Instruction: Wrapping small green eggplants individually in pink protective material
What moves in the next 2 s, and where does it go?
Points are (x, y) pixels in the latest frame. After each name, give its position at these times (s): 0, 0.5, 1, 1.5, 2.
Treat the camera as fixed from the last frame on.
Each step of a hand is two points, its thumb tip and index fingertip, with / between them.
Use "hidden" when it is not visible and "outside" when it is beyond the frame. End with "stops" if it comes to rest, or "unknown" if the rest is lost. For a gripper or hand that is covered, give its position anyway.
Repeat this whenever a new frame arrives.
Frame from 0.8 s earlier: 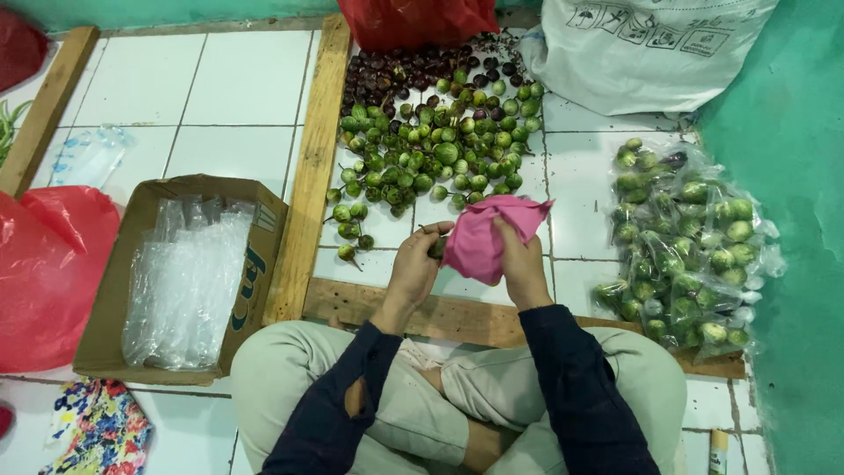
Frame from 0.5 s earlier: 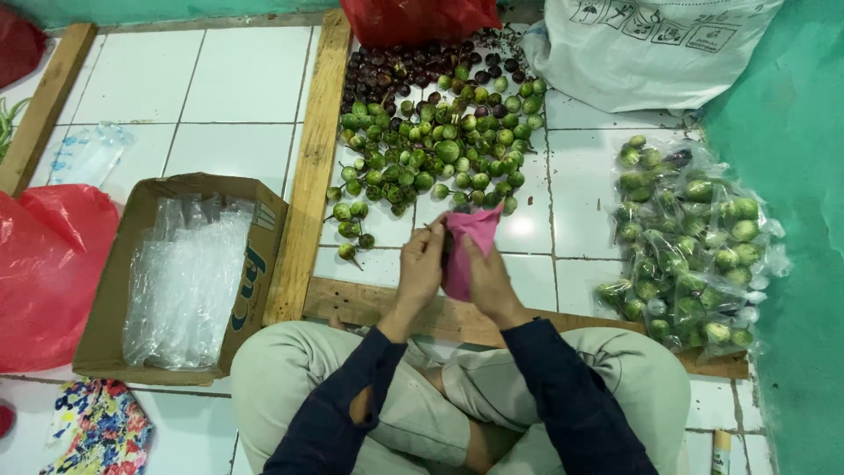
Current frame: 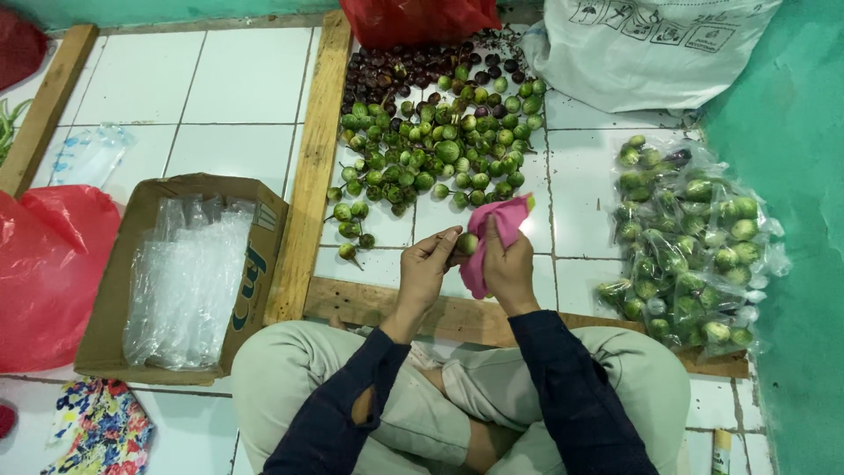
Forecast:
pink cloth: (493, 240) (496, 244) (485, 262) (477, 287) (486, 312)
small round green eggplant: (466, 244) (473, 246) (465, 261) (452, 283) (469, 304)
left hand: (458, 233)/(462, 228) (480, 260)/(478, 232) (472, 269)/(478, 244) (466, 287)/(468, 275) (480, 320)/(480, 297)
right hand: (490, 221)/(482, 247) (494, 222)/(477, 241) (495, 234)/(460, 254) (471, 275)/(468, 269) (490, 280)/(488, 291)

